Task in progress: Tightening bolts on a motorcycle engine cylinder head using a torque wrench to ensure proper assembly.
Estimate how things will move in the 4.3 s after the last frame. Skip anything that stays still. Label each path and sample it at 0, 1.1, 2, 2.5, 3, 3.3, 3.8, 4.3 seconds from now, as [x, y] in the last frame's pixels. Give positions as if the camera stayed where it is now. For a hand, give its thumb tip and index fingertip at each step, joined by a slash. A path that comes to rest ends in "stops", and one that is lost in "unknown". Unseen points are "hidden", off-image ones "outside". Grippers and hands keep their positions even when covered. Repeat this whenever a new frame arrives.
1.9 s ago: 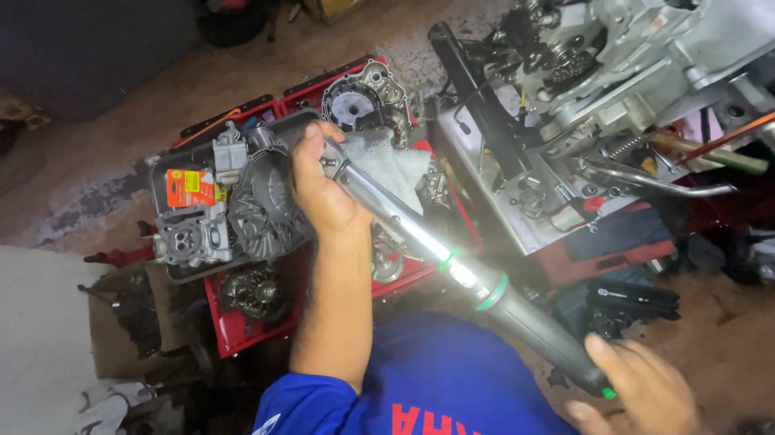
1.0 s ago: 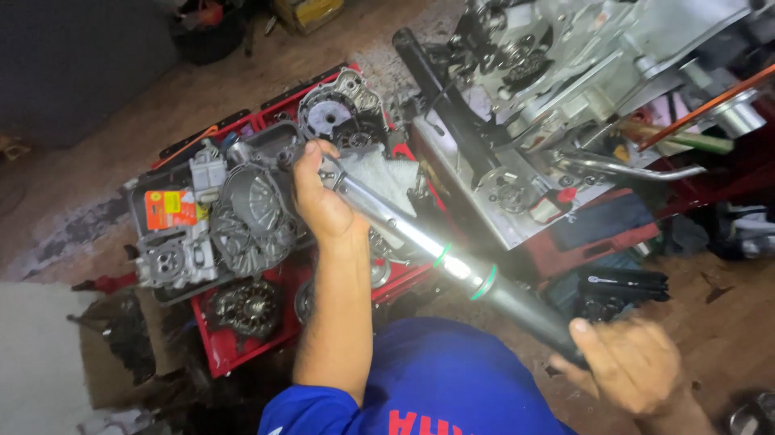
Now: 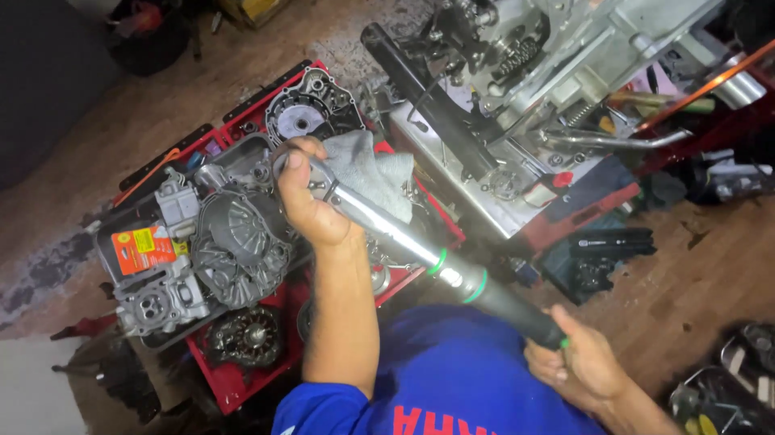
torque wrench with green rings: [426, 254] [432, 259] [543, 221] [567, 188] [506, 246] [498, 247] [488, 246] [483, 252]
long chrome socket: hidden hidden [431, 94] [442, 92] [450, 99] [448, 102] [450, 108] [444, 115]
left hand: [296, 161]/[307, 155] [293, 170]/[311, 168] [384, 104]/[413, 100] [392, 76]/[423, 100] [425, 85]/[437, 102] [428, 88]/[438, 102] stops
right hand: [567, 310]/[538, 314] [568, 337]/[551, 307] [680, 359]/[704, 297] unknown

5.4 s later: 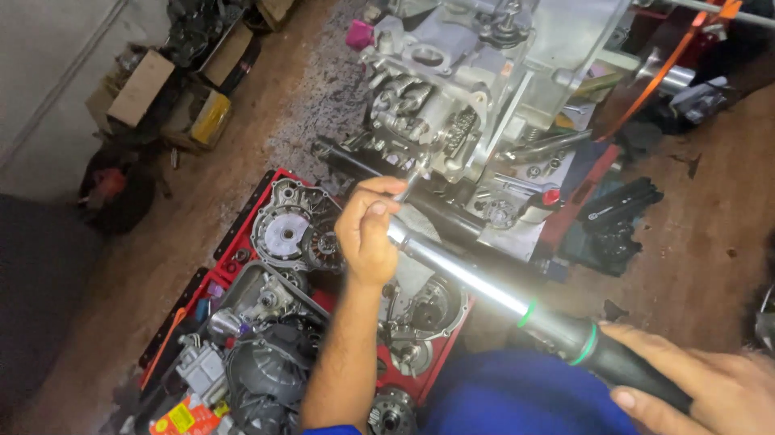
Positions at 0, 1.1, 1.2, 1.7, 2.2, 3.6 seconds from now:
torque wrench with green rings: [527, 314] [528, 326] [525, 334] [529, 319] [561, 365] [386, 433]
grey cloth rag: [414, 263] [414, 263] [414, 263] [446, 372] outside outside
long chrome socket: [409, 184] [400, 205] [387, 231] [407, 332] hidden hidden
left hand: [380, 210]/[398, 211] [374, 230]/[390, 227] [366, 262]/[379, 255] [400, 368]/[398, 353] [483, 408]/[479, 415] outside
right hand: [613, 393]/[603, 323] [608, 401]/[588, 333] [610, 402]/[587, 346] [592, 343]/[588, 327] [623, 347]/[603, 346] outside

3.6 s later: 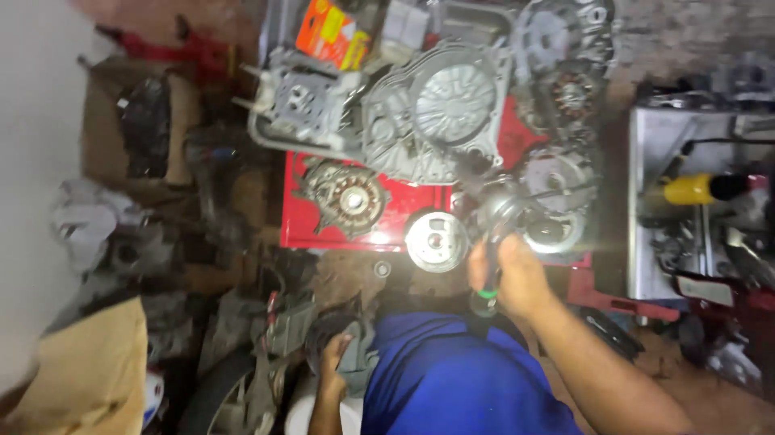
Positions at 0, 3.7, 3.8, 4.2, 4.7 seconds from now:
torque wrench with green rings: [492, 266] [466, 214] stops
grey cloth rag: [357, 354] hidden hidden [448, 366] [469, 362]
right hand: [515, 239]/[477, 276] [563, 329]/[560, 319] [578, 340]/[575, 330] [655, 351]/[649, 342] [637, 371]/[632, 364]

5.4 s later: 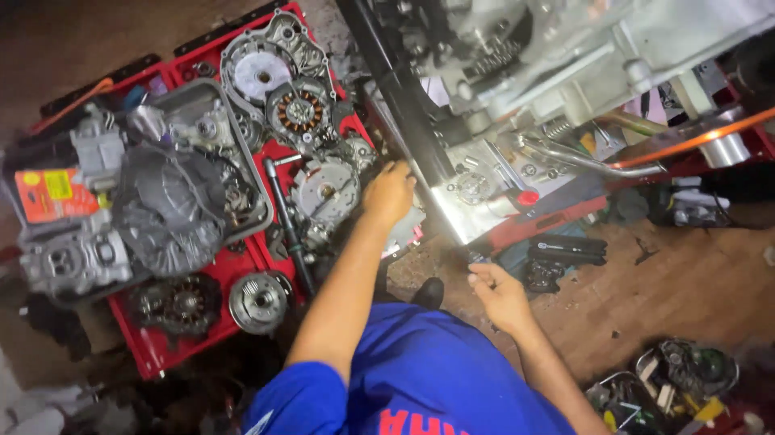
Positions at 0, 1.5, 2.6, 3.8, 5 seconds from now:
grey cloth rag: hidden [404, 284] [404, 317] [344, 316] [284, 294]
thin metal feeler gauge: hidden [417, 267] [474, 329] [487, 240] hidden
left hand: [413, 180]/[409, 173] [407, 275]/[413, 260] [443, 338]/[430, 343] [338, 296]/[338, 293] [290, 254]/[283, 254]
right hand: [473, 279]/[473, 270] [420, 271]/[425, 257] [483, 340]/[479, 317] [496, 248]/[497, 245] [464, 184]/[476, 182]

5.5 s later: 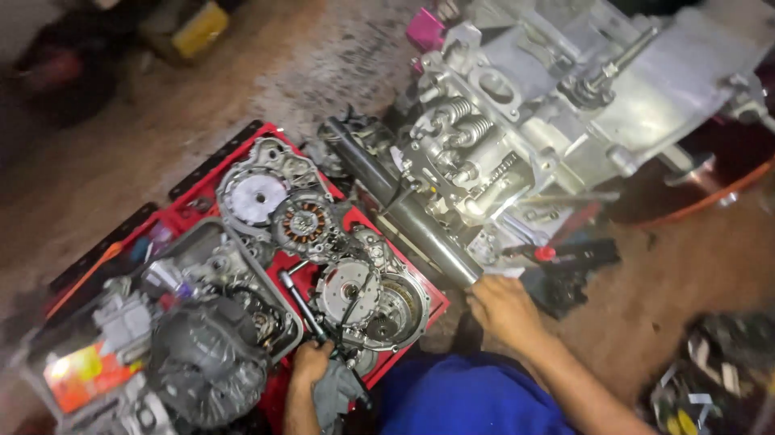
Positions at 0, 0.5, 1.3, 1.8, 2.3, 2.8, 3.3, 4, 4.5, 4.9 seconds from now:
torque wrench with green rings: [323, 338] [318, 355] [401, 382] [451, 347] [456, 358] [479, 387] [532, 411] [524, 394] [416, 404] outside
grey cloth rag: [337, 391] [324, 409] [361, 380] [390, 356] [398, 349] [410, 338] [482, 409] outside outside outside
long chrome socket: [298, 267] [311, 271] [385, 283] [451, 294] [442, 333] [458, 354] [497, 379] [493, 305] [429, 328] outside
right hand: [471, 301]/[474, 294] [483, 331]/[475, 319] [401, 370]/[375, 355] unknown

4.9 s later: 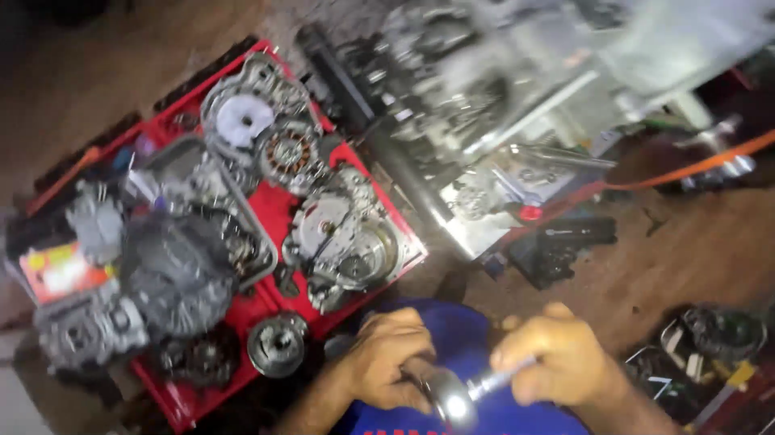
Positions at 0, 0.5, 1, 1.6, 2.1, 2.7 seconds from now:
torque wrench with green rings: [426, 377] outside outside [275, 286] [242, 202] [241, 190]
grey cloth rag: [340, 346] [349, 397] outside [277, 320] [341, 365] [327, 353]
long chrome socket: [506, 373] [522, 424] [492, 301] hidden hidden hidden
left hand: [432, 407]/[426, 364] outside outside [180, 262]/[232, 247] [329, 369]/[334, 366] [311, 345]/[319, 341]
right hand: [525, 388]/[505, 361] [530, 433]/[520, 399] [509, 298]/[492, 288] [324, 350]/[319, 329] [240, 233]/[256, 233] [237, 234]/[257, 231]

